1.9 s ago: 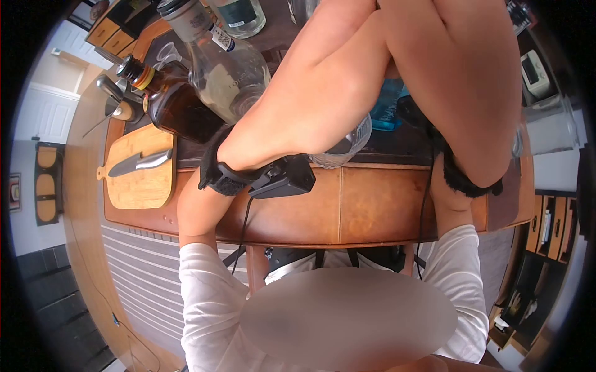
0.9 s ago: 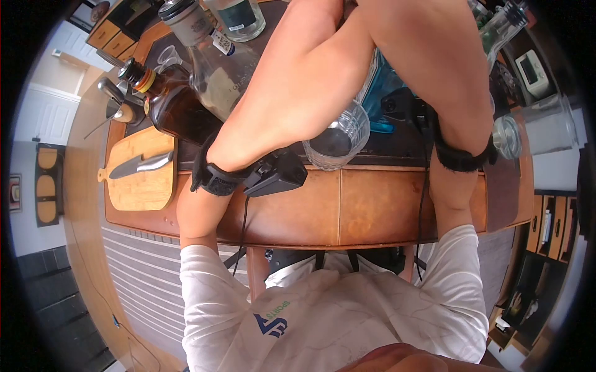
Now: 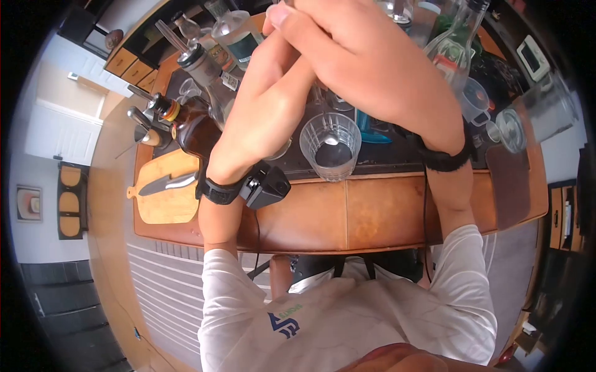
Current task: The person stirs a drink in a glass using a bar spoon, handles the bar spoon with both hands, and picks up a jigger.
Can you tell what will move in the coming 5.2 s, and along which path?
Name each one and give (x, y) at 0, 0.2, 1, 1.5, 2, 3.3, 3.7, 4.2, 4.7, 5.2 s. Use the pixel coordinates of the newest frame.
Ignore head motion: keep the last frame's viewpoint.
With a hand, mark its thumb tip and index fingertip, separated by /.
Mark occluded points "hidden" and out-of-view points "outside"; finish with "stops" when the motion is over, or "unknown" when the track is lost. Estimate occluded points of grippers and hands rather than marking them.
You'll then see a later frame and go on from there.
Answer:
long metal bar spoon: (317, 91) (318, 84) (313, 54) (314, 56) (316, 56) (311, 87) (302, 89) (300, 95) (313, 93) (289, 100)
right hand: (288, 14)/(301, 37) (290, 16)/(309, 41) (281, 25)/(309, 44) (279, 26)/(299, 39) (275, 29)/(311, 47) (296, 60)/(311, 60) (297, 75)/(323, 82) (305, 71)/(324, 84) (321, 85)/(326, 80) (283, 74)/(309, 87)

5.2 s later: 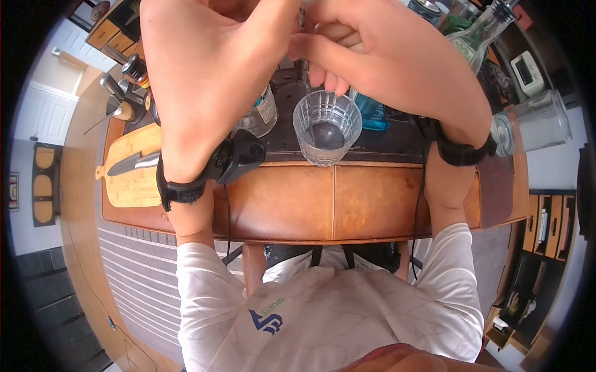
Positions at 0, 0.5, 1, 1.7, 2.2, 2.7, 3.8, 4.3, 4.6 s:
long metal bar spoon: (304, 61) (312, 63) (318, 62) (328, 69) (338, 76) (339, 70) (328, 63) (341, 83) (314, 60)
right hand: (311, 25)/(331, 51) (319, 33)/(337, 53) (322, 37)/(332, 54) (332, 48)/(340, 62) (323, 64)/(316, 72) (336, 49)/(354, 61) (326, 74)/(339, 76) (311, 58)/(319, 51) (320, 79)/(326, 87)

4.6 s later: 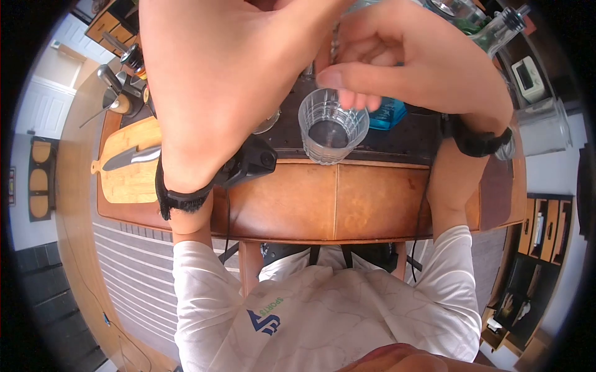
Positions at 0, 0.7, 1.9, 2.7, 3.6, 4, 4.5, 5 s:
long metal bar spoon: (333, 54) (332, 58) (351, 59) (348, 58) (353, 98) (337, 80) (336, 65) (327, 40)
left hand: outside outside outside outside outside outside/(346, 5) outside/(336, 5) outside
right hand: (339, 74)/(341, 83) (333, 78)/(337, 86) (340, 76)/(371, 83) (344, 84)/(347, 80) (321, 86)/(317, 71) (331, 76)/(336, 67) (350, 66)/(338, 51) (365, 172)/(390, 173)

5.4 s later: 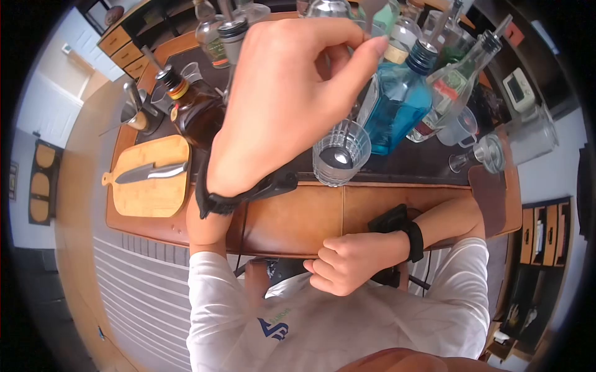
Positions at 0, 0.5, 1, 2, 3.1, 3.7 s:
long metal bar spoon: (361, 91) (366, 91) (370, 90) (378, 88) stops
left hand: (381, 51)/(352, 59) (392, 53)/(368, 74) (396, 59)/(372, 77) (396, 78)/(375, 86) (406, 78)/(376, 89) (399, 73)/(355, 93)
right hand: (312, 262)/(342, 269) (311, 263)/(338, 265) (312, 266)/(331, 263) (311, 263)/(323, 258) stops

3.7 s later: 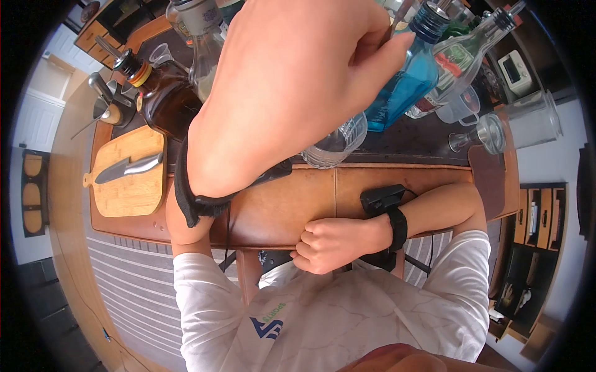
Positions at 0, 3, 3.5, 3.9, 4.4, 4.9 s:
long metal bar spoon: (384, 46) (365, 58) (367, 50) (362, 42) (356, 65) (356, 97)
left hand: (411, 35)/(353, 57) (418, 30)/(362, 66) (388, 54)/(361, 54) (405, 17)/(360, 42) (440, 25)/(356, 74) (429, 21)/(386, 61)
right hand: (306, 253)/(316, 248) (312, 250)/(318, 248) (311, 251)/(318, 248) (311, 251)/(319, 248) (288, 281)/(268, 299) (277, 244)/(255, 253)

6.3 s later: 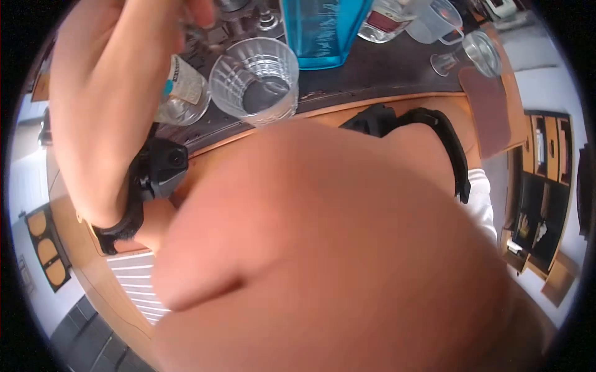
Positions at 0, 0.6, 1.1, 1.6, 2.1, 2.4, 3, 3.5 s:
long metal bar spoon: (203, 39) (187, 34) (186, 38) (196, 42) (177, 55) (158, 63) (168, 55) (195, 35)
left hand: outside outside (172, 53)/outside outside unknown
right hand: (207, 248)/(179, 261) (218, 238)/(188, 248) (208, 249)/(176, 260) (202, 269)/(170, 284) (180, 76)/(213, 34) (168, 41)/(194, 5) (164, 36)/(153, 22) (205, 5)/outside

